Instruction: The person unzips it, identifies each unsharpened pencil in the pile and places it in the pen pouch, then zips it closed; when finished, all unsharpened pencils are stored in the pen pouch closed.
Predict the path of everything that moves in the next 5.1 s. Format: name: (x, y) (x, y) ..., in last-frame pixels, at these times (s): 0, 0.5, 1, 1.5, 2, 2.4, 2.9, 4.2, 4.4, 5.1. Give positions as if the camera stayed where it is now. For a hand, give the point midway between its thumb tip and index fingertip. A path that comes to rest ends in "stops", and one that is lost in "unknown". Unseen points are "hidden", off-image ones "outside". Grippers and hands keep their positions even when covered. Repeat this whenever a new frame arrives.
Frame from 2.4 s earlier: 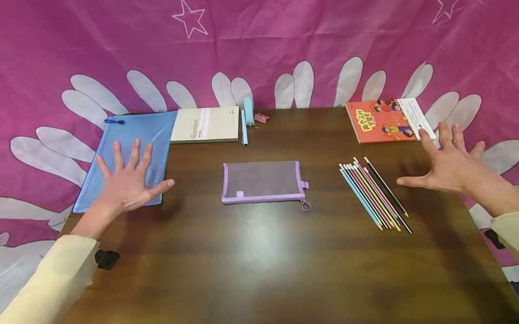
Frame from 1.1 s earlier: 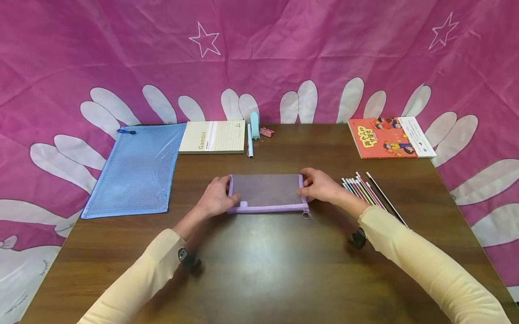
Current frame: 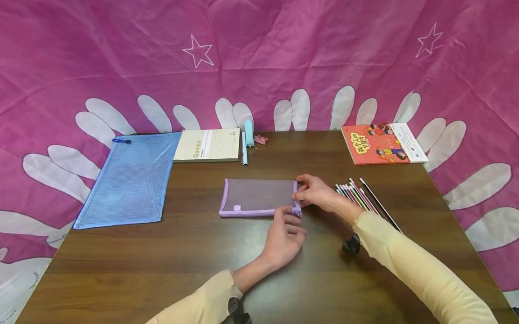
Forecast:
left hand: (296, 221) (291, 215) (290, 216) (289, 216) (286, 217) (287, 216) (284, 219) (226, 216) (220, 216) (263, 212)

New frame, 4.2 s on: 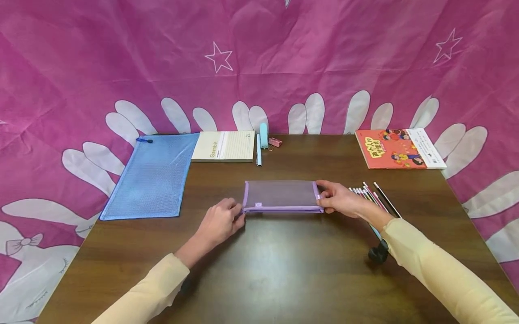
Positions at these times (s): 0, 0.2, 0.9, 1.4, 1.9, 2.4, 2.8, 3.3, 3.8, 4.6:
purple mesh pen pouch: (281, 196) (281, 195) (277, 201) (276, 202) (274, 204) stops
black-and-white striped unsharpened pencil: hidden hidden hidden hidden hidden hidden hidden hidden (372, 218) (356, 202)
left hand: (240, 213) (235, 214) (276, 211) (279, 212) (279, 206) (275, 200) stops
right hand: (314, 193) (314, 191) (308, 192) (310, 188) (352, 195) (364, 203) (361, 204) (359, 202) (357, 204) (352, 182)

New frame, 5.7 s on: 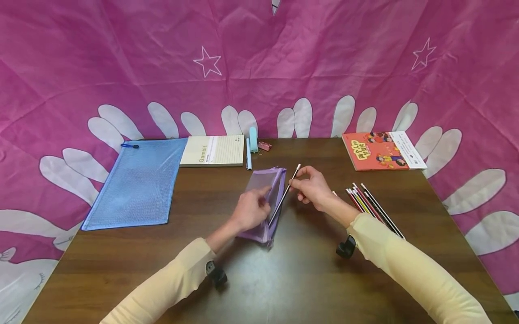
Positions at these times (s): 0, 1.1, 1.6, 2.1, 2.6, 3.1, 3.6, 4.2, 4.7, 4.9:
black-and-white striped unsharpened pencil: (285, 194) (273, 199) hidden hidden hidden hidden hidden hidden hidden hidden
red striped unsharpened pencil: hidden hidden hidden (369, 221) (369, 222) (369, 221) (370, 219) (365, 213) (341, 198) (326, 191)
left hand: (266, 196) (264, 191) (256, 189) (260, 192) (260, 193) (260, 194) (261, 194) (261, 195) (260, 192) (260, 191)
right hand: (291, 179) (280, 181) (327, 183) (356, 203) (354, 205) (351, 204) (350, 203) (350, 197) (337, 180) (325, 174)

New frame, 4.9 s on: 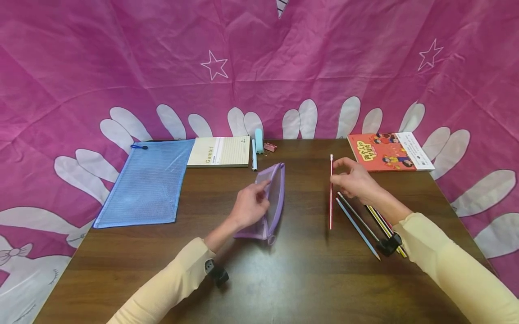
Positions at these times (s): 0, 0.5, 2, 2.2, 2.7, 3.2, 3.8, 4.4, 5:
red striped unsharpened pencil: (331, 192) (299, 186) hidden hidden hidden hidden hidden hidden hidden
yellow unsharpened pencil: (383, 224) (383, 224) (383, 224) (383, 224) (383, 224) (383, 224) (383, 224) (380, 221) (375, 214)
right hand: (330, 174) (302, 170) (305, 177) (328, 181) (364, 199) (368, 204) (368, 206) (365, 205) (363, 196)

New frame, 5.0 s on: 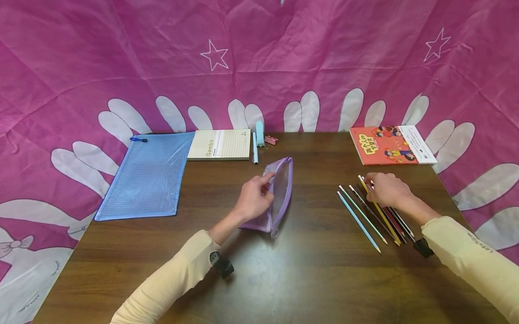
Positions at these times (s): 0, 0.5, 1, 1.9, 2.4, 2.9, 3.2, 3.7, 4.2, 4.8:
yellow unsharpened pencil: (379, 210) (360, 194) (316, 184) (283, 186) (275, 183) hidden hidden hidden hidden hidden
right hand: (365, 190) (353, 175) (319, 164) (285, 173) (297, 169) (329, 170) (355, 186) (374, 199) (372, 198) (369, 200)

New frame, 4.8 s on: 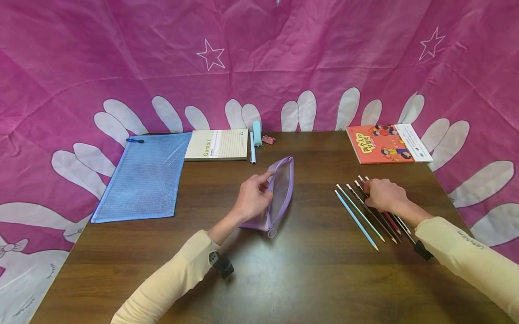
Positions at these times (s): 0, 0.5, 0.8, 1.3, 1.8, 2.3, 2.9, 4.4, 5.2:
black-and-white striped unsharpened pencil: (379, 209) (369, 196) (358, 191) (330, 183) (302, 180) (286, 183) (278, 187) (269, 190) hidden
right hand: (366, 198) (362, 182) (355, 176) (332, 169) (307, 166) (292, 171) (282, 177) (299, 168) (376, 191)

